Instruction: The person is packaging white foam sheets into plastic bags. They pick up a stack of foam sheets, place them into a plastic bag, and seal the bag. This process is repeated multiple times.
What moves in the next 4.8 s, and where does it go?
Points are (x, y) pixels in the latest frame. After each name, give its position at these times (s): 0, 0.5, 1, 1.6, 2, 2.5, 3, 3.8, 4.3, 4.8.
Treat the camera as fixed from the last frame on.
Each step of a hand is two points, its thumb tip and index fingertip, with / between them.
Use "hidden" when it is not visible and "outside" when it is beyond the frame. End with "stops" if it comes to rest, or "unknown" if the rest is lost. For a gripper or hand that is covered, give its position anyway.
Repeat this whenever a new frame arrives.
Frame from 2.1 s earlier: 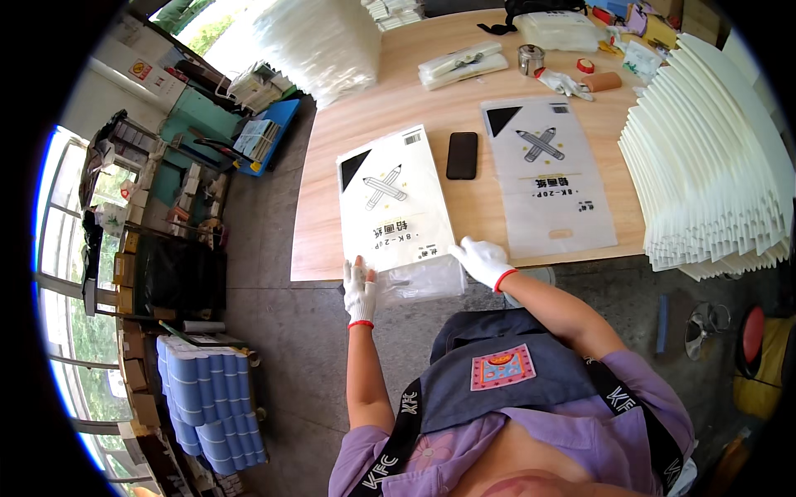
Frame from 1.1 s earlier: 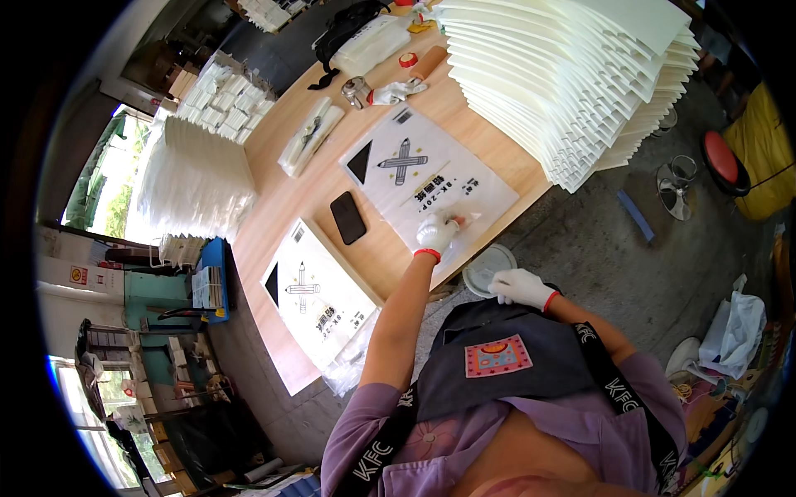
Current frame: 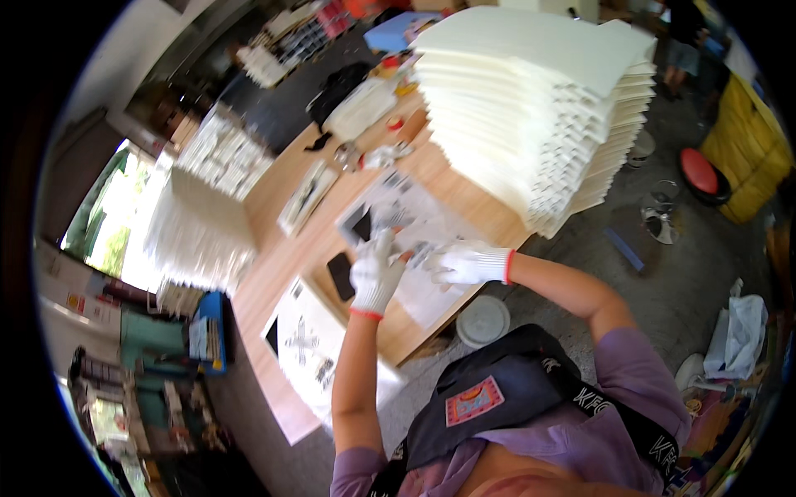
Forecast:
clear plastic bag with pencil print: (408, 236) (425, 250) (425, 250) (425, 250) (425, 250) (425, 250) (402, 235) (418, 226) (419, 239) (412, 254)
bundle of white sheets: (541, 43) (542, 37) (540, 36) (535, 25) (521, 126) (502, 183) (473, 274) (471, 258) (461, 248) (450, 271)
left hand: (406, 252)/(396, 228) (458, 180)/(456, 154) (488, 167)/(491, 144) (514, 109)/(527, 111) (433, 151)/(449, 146) (525, 290)/(503, 242) (422, 249)/(424, 231) (425, 300)/(437, 287) (466, 322)/(481, 306) (465, 286)/(472, 275)
right hand: (438, 273)/(431, 262) (600, 91)/(592, 66) (600, 92)/(592, 71) (600, 73)/(592, 61) (612, 110)/(606, 73) (507, 248)/(508, 224) (528, 296)/(535, 289) (501, 253)/(485, 254) (489, 247)/(475, 244) (465, 306)/(460, 288)

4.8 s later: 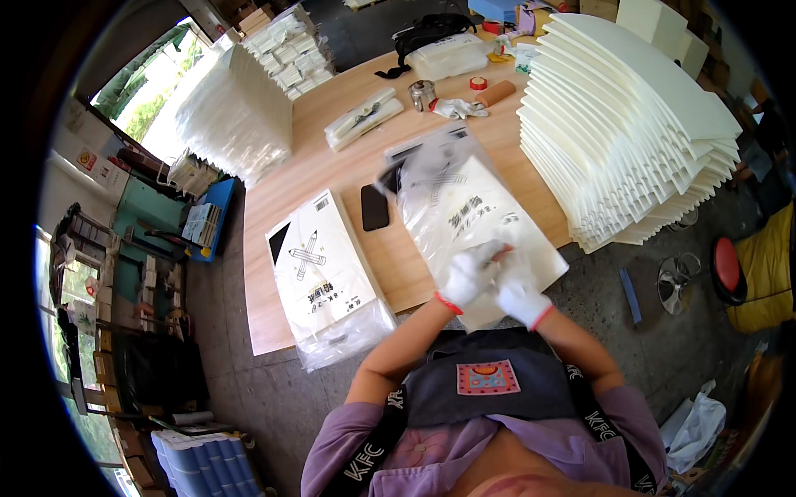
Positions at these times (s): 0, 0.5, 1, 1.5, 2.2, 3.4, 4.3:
clear plastic bag with pencil print: (458, 211) (455, 236) (460, 259) (460, 258) (319, 271) stops
bundle of white sheets: (491, 242) (463, 269) (462, 259) (459, 249) (318, 263) stops
clear plastic bag with pencil print: (417, 143) (417, 143) (417, 143) (417, 143) (417, 143) (461, 202) (465, 208)
left hand: (496, 262)/(507, 255) (421, 308)/(416, 314) (423, 331)/(419, 334) (422, 310)/(420, 307) (315, 331)/(301, 319) (442, 195)/(444, 189) (451, 190)/(446, 151)
right hand: (485, 282)/(487, 263) (523, 296)/(533, 299) (533, 314)/(542, 319) (518, 299)/(511, 298) (382, 325)/(386, 327) (475, 221)/(477, 224) (544, 232)/(536, 215)

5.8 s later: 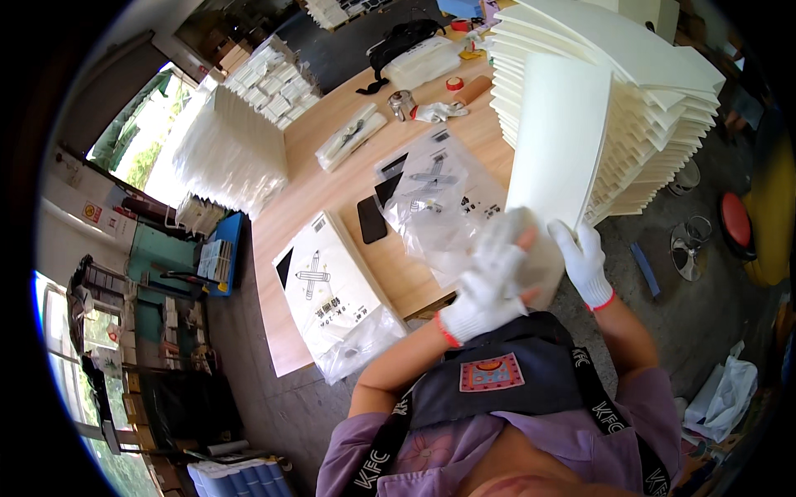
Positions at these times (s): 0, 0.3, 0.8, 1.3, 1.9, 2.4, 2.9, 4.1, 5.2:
clear plastic bag with pencil print: (435, 211) (427, 209) (431, 219) (423, 203) (448, 198) (450, 233) (459, 273) (308, 282) (327, 283)
bundle of white sheets: (553, 168) (519, 227) (515, 252) (473, 226) (473, 219) (469, 264) (458, 269) (305, 272) (325, 278)
clear plastic bag with pencil print: hidden (417, 155) (417, 155) (417, 155) (417, 155) (417, 155) (417, 155) (417, 155) (452, 200)
left hand: (520, 276)/(507, 220) (419, 230)/(408, 205) (468, 273)/(475, 257) (490, 240)/(512, 220) (521, 256)/(542, 239) (469, 303)/(468, 294) (452, 365)/(445, 369) (305, 342)/(298, 335) (473, 235)/(475, 233)
right hand: (553, 229)/(551, 218) (551, 274)/(556, 258) (535, 265)/(547, 262) (509, 245)/(508, 240) (485, 235)/(481, 219) (527, 256)/(533, 251) (548, 340)/(556, 338) (377, 292)/(379, 298) (500, 291)/(496, 294)

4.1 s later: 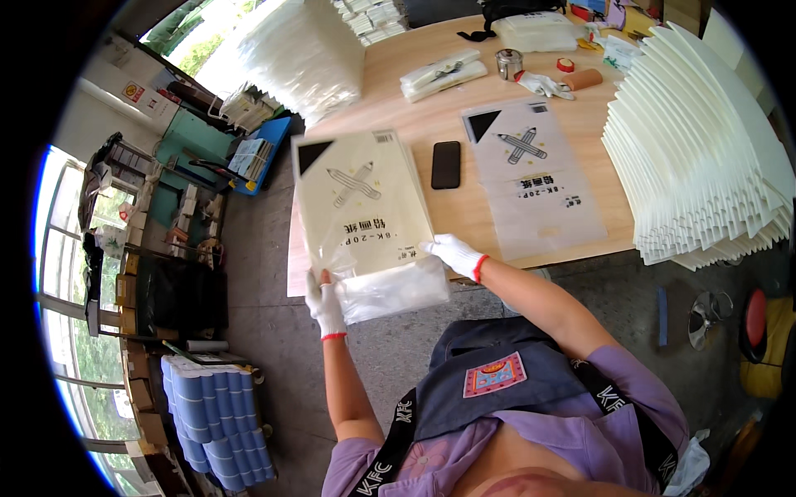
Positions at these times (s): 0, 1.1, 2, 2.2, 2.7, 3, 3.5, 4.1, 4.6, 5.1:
clear plastic bag with pencil print: (364, 217) (390, 226) stops
bundle of white sheets: (363, 205) (385, 218) stops
clear plastic bag with pencil print: (532, 174) (537, 180) (557, 176) (553, 172) (610, 230) (610, 230) (610, 230) (545, 173) (555, 195) (515, 192)
bundle of white sheets: (740, 99) (740, 99) (740, 99) (740, 99) (740, 103) (740, 145) (671, 153) (577, 256) (565, 247) (530, 250)
left hand: (333, 276)/(327, 267) (538, 221)/(540, 220) (546, 174)/(555, 157) (537, 189)/(536, 153) (670, 153)/(668, 137) (702, 127)/(705, 136) (607, 200)/(601, 145) (521, 198)/(520, 174) (560, 277)/(581, 272) (537, 255)/(544, 247)
right hand: (425, 246)/(423, 252) (549, 288)/(543, 289) (526, 201)/(524, 190) (547, 227)/(546, 216) (757, 165)/(754, 156) (720, 203)/(728, 170) (705, 233)/(712, 201) (600, 305)/(610, 300) (576, 253)/(568, 247) (561, 261)/(572, 241)

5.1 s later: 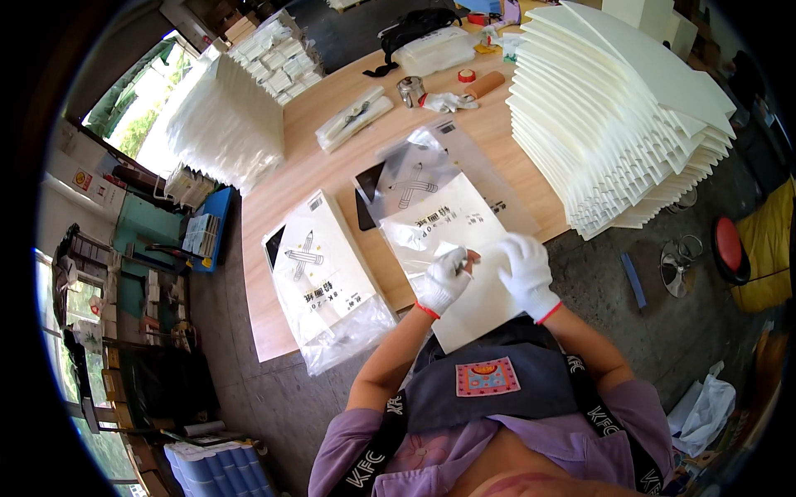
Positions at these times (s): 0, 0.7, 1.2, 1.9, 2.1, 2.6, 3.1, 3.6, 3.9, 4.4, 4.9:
clear plastic bag with pencil print: (429, 211) (462, 269) (464, 248) (303, 267) (313, 274) (324, 276) stops
bundle of white sheets: (463, 261) (462, 264) (461, 234) (300, 256) (311, 266) (320, 270) stops
clear plastic bag with pencil print: (479, 168) (479, 168) (479, 168) (479, 168) (479, 168) (462, 197) (455, 199) (464, 198) (461, 199) (455, 201) (456, 207)
left hand: (473, 264)/(478, 254) (442, 366)/(434, 371) (427, 348)/(423, 350) (287, 335)/(275, 327) (323, 339)/(303, 329) (478, 254)/(473, 251) (475, 235)/(477, 235) (468, 244)/(470, 236) (462, 235)/(468, 235) (459, 195)/(463, 181) (445, 198)/(435, 151)
right hand: (499, 263)/(503, 241) (538, 343)/(551, 347) (549, 323)/(556, 324) (366, 282)/(368, 286) (368, 306)/(376, 307) (473, 317)/(471, 318) (496, 263)/(492, 267) (484, 233)/(487, 234) (479, 228)/(483, 231) (475, 211)/(477, 213) (546, 204)/(536, 180)

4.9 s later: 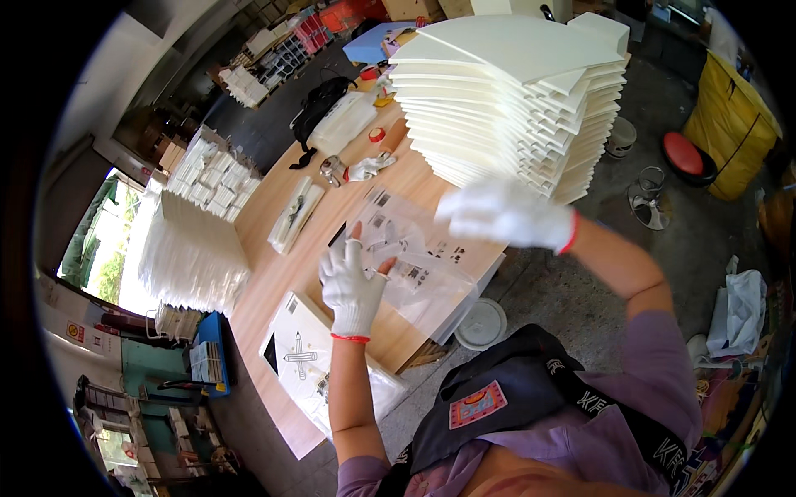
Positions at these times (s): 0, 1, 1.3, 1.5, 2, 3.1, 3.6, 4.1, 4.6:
clear plastic bag with pencil print: (410, 261) (410, 261) (410, 261) (410, 261) (416, 266) (435, 307) (433, 288) (371, 316) (320, 362)
bundle of white sheets: (510, 43) (473, 169) (495, 191) (477, 247) (465, 285) (432, 310) (421, 276) (357, 310) (311, 355)
left hand: (386, 262)/(358, 227) (393, 191)/(399, 181) (525, 313)/(507, 259) (416, 279)/(385, 264) (471, 333)/(484, 322) (438, 387)/(431, 393) (444, 401)/(436, 400) (379, 381)/(381, 384) (338, 422)/(322, 420)
right hand: (462, 232)/(447, 215) (549, 140)/(525, 119) (504, 249)/(507, 234) (526, 284)/(525, 260) (486, 276)/(474, 276) (522, 322)/(533, 318) (551, 332)/(555, 330) (441, 332)/(437, 340) (375, 377)/(380, 380)

